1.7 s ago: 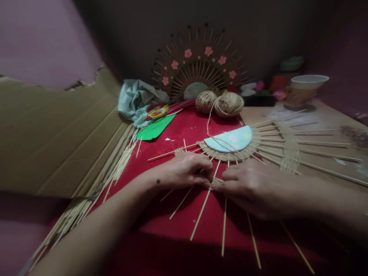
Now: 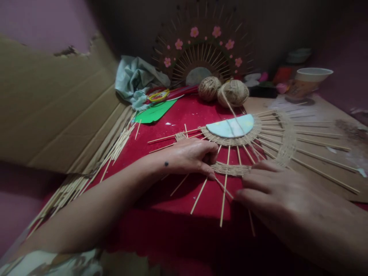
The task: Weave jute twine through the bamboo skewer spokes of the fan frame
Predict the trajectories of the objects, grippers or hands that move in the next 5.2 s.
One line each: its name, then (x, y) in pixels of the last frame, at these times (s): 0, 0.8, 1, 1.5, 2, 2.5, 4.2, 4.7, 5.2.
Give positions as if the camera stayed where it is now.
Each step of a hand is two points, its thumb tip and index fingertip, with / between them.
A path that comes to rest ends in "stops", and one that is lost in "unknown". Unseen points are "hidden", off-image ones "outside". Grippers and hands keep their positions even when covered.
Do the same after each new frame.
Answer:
larger ball of jute twine: (233, 94) (229, 103) (231, 101) (235, 99) (235, 99) (235, 99) (235, 99) (243, 102) (246, 100)
strand of jute twine: (227, 192) (233, 211) (255, 165) (254, 167) (254, 168) (257, 178) hidden (289, 144) (283, 154)
left hand: (219, 178)/(211, 165) (218, 178)/(210, 165) (218, 178)/(209, 165) (217, 170)/(210, 165) (227, 156)/(224, 157) (255, 176)/(238, 167) (248, 175)/(260, 168) (248, 175)/(257, 165) (249, 176)/(255, 166)
right hand: (244, 199)/(245, 209) (264, 224)/(270, 247) (267, 166)/(264, 172) (262, 163)/(263, 173) (265, 169)/(271, 175) (275, 180)/(272, 187) unknown

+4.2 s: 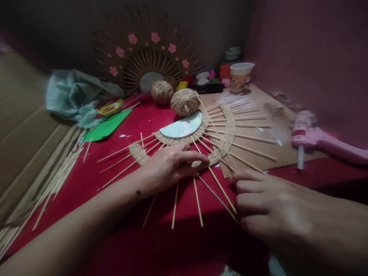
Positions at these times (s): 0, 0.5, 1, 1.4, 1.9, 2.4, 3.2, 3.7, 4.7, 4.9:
woven bamboo skewer fan frame: (187, 147) (187, 147) (186, 148) (187, 148) (182, 147) (185, 149) (173, 151) (169, 150) (167, 149) (166, 149)
larger ball of jute twine: (185, 103) (186, 103) (185, 102) (180, 97) stops
strand of jute twine: hidden (221, 135) (218, 145) (261, 154) (261, 154) (261, 154) (261, 154) (261, 154) (192, 179) (192, 176)
left hand: (198, 171)/(208, 161) (198, 171)/(206, 159) (199, 172)/(205, 161) (200, 173)/(197, 162) (140, 125)/(142, 129) (148, 137)/(151, 141) (127, 129)/(130, 125) (162, 155)/(162, 153) (172, 175)/(167, 169) (176, 171)/(172, 164)

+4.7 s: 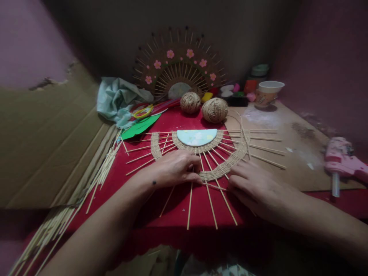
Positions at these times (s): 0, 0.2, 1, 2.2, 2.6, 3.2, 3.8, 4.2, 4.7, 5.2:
strand of jute twine: (221, 189) (222, 186) (226, 185) (232, 213) (233, 208) (239, 159) (241, 159) (251, 171) (260, 193) (262, 192)
left hand: (203, 181)/(196, 175) (207, 179)/(202, 172) (212, 180)/(207, 174) (213, 182)/(206, 174) (213, 182)/(207, 174) (212, 181)/(206, 174) (229, 169)/(226, 166) (228, 169)/(224, 164) (227, 170)/(226, 164) (226, 171)/(227, 163)
right hand: (234, 185)/(234, 194) (232, 184)/(233, 191) (238, 184)/(237, 191) (254, 223)/(249, 236) (256, 218)/(241, 218) (244, 158)/(245, 162) (254, 164)/(249, 166) (271, 175)/(266, 180) (281, 199)/(288, 216) (287, 200)/(281, 209)

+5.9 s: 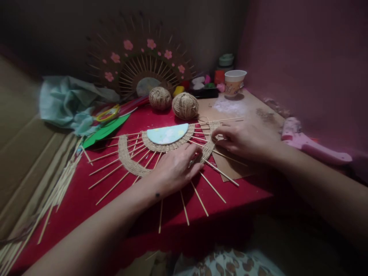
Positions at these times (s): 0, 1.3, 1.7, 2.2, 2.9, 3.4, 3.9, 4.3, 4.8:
strand of jute twine: (212, 140) (204, 151) (220, 135) (242, 127) (235, 113) (253, 120) (225, 169) (231, 176) (235, 184)
left hand: (201, 164)/(200, 158) (183, 180)/(190, 170) (196, 171)/(193, 166) stops
right hand: (217, 140)/(213, 139) (212, 155)/(211, 158) (227, 157)/(234, 163) (248, 117)/(251, 122) (237, 141)/(229, 139) (213, 158)/(215, 160) (237, 169)/(237, 172) (247, 179)/(245, 183) (254, 188)/(252, 193)

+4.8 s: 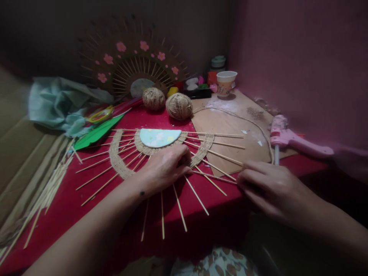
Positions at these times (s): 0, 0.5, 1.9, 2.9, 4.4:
strand of jute twine: (225, 180) (219, 162) (224, 143) (230, 145) (214, 113)
left hand: (191, 170)/(188, 164) (191, 169)/(188, 164) (206, 151)/(202, 143) (205, 152)/(199, 144) (214, 134)/(210, 134)
right hand: (243, 183)/(242, 188) (239, 150)/(235, 154) (234, 137)/(235, 141) (249, 132)/(248, 137) (221, 122)/(218, 125)

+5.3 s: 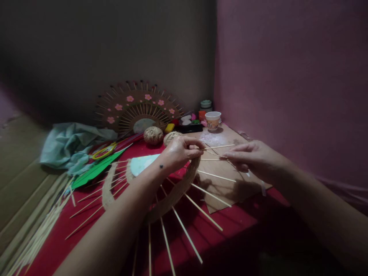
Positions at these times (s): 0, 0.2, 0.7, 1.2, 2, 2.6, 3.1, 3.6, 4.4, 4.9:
strand of jute twine: (217, 153) (219, 154) (219, 161) (218, 174) (210, 189) (210, 193) (208, 196) (207, 198) (206, 202) (206, 193)
left hand: (204, 153)/(206, 153) (203, 153)/(204, 154) (204, 152)/(205, 153) (204, 152)/(205, 152) (205, 157)/(206, 155) (204, 155)/(205, 153) (204, 155)/(205, 154) (203, 154)/(204, 153) (203, 156)/(204, 155) (204, 163)/(205, 161)
right hand: (224, 155)/(225, 163) (225, 159)/(225, 160) (233, 172)/(223, 172) (231, 196)/(222, 195) (224, 203)/(212, 203) (230, 215)/(212, 208) (221, 230)/(204, 212) (218, 232)/(209, 237) (232, 240)/(212, 230) (224, 200)/(217, 201)

